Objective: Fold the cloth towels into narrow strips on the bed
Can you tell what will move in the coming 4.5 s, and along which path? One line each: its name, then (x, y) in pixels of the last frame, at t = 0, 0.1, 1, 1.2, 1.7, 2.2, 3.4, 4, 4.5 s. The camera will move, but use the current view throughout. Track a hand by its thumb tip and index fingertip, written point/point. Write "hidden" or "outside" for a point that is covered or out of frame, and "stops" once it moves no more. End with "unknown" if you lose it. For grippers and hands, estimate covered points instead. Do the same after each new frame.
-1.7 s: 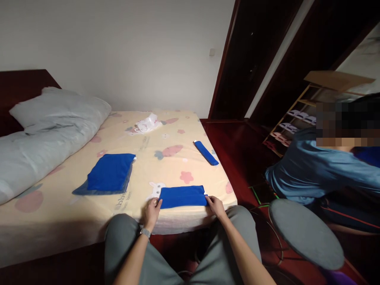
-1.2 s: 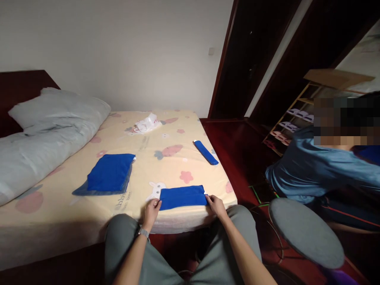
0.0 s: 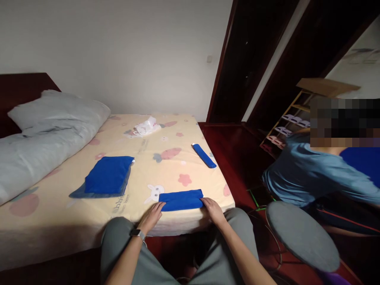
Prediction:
blue cloth towel: (181, 200) (181, 200) (181, 193) (181, 192) (182, 192) (181, 195) (189, 196) (197, 147) (195, 149)
left hand: (160, 212)/(167, 202) (159, 212)/(165, 202) (160, 196)/(159, 189) (160, 197)/(158, 191) (172, 200)/(175, 187) (164, 200)/(170, 194) (163, 198)/(165, 197) (168, 201)/(170, 203) (169, 201)/(171, 205)
right hand: (207, 206)/(199, 199) (207, 208)/(200, 199) (203, 192)/(203, 193) (203, 191)/(205, 191) (191, 198)/(187, 186) (198, 193)/(193, 189) (212, 194)/(213, 199) (208, 141)/(211, 142) (206, 157)/(200, 155)

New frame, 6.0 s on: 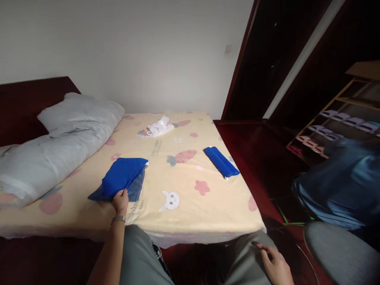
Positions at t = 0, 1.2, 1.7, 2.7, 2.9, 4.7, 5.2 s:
blue cloth towel: hidden outside outside outside (219, 284) (206, 250) (200, 226)
right hand: (261, 248)/(257, 245) outside (270, 274)/(263, 269) outside outside outside/(372, 279) (271, 195)/(267, 193)

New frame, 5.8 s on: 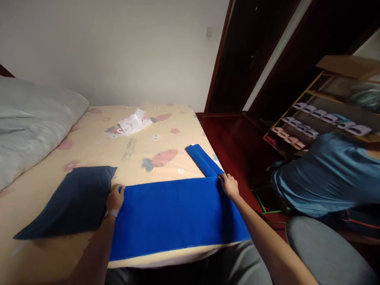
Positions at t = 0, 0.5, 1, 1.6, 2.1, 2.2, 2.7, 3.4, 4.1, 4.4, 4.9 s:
blue cloth towel: (176, 217) (175, 215) (175, 219) (171, 218) (165, 222) (160, 223) (144, 226) (134, 230) outside (183, 271) (180, 216)
left hand: (124, 186)/(123, 186) (106, 242)/(102, 240) (96, 253)/(95, 247) (252, 246)/(248, 232) (236, 242)/(239, 242) (209, 245)/(209, 239) (108, 256)/(111, 256) (85, 269)/(89, 266) outside (134, 203)/(135, 197) (151, 240)/(150, 235)
right hand: (220, 177)/(221, 176) (243, 218)/(244, 219) (249, 226)/(248, 228) (229, 181)/(230, 180) (220, 178)/(214, 177) (204, 177)/(200, 173) (130, 187)/(129, 186) (123, 183)/(126, 181) outside (228, 208)/(229, 207) (209, 217)/(208, 215)

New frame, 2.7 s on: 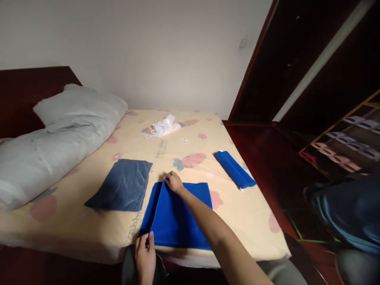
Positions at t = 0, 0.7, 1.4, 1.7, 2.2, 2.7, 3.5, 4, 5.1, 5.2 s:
blue cloth towel: (179, 216) (175, 216) outside (233, 257) (212, 215) (212, 220) (211, 219) (212, 219) (212, 217) (210, 216)
left hand: (152, 233)/(151, 235) (140, 237)/(139, 237) (155, 252)/(148, 241) (185, 190)/(181, 186) (186, 230)/(183, 226) (183, 248)/(177, 255) (178, 255)/(183, 245) (181, 248)/(182, 243) (181, 244)/(180, 239) (182, 244)/(180, 239)
right hand: (166, 180)/(165, 179) (167, 174)/(167, 174) outside (279, 209)/(277, 210) (244, 221)/(241, 220) (251, 251)/(254, 261) (251, 265)/(243, 249) (253, 256)/(243, 244) (251, 249)/(244, 242) (251, 247)/(243, 241)

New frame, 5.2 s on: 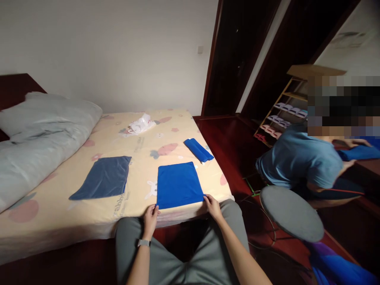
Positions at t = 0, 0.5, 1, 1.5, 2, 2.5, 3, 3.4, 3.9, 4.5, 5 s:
left hand: (158, 206)/(158, 206) (158, 203)/(158, 203) (158, 202)/(157, 203) (166, 209)/(168, 203) (170, 211)/(172, 199) (160, 211)/(163, 201) (159, 209)/(162, 203) (158, 208)/(161, 202) (159, 200)/(160, 196) (158, 207)/(162, 203) (159, 199)/(159, 197)
right hand: (205, 196)/(202, 196) (203, 193)/(203, 194) (203, 193)/(204, 195) (198, 200)/(196, 195) (191, 207)/(188, 195) (201, 204)/(197, 192) (204, 203)/(198, 196) (203, 194)/(201, 190) (203, 191)/(201, 189) (206, 197)/(201, 194) (205, 191)/(201, 189)

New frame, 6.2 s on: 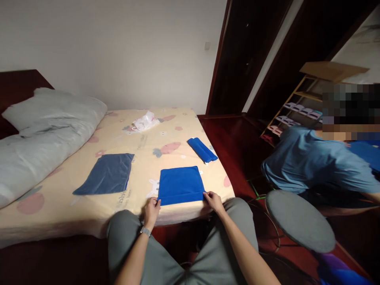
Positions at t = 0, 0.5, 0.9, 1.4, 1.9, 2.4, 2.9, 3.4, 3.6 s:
left hand: (159, 200)/(158, 201) (159, 199)/(159, 200) (159, 199)/(159, 200) (169, 203)/(171, 198) (175, 210)/(179, 199) (162, 204)/(168, 198) (161, 204)/(166, 200) (162, 204)/(164, 199) (163, 199)/(162, 195)
right hand: (204, 192)/(205, 197) (205, 193)/(205, 197) (205, 193)/(205, 194) (201, 195)/(199, 190) (189, 207)/(186, 195) (202, 203)/(199, 192) (208, 200)/(201, 192) (209, 198)/(205, 193) (207, 193)/(206, 191)

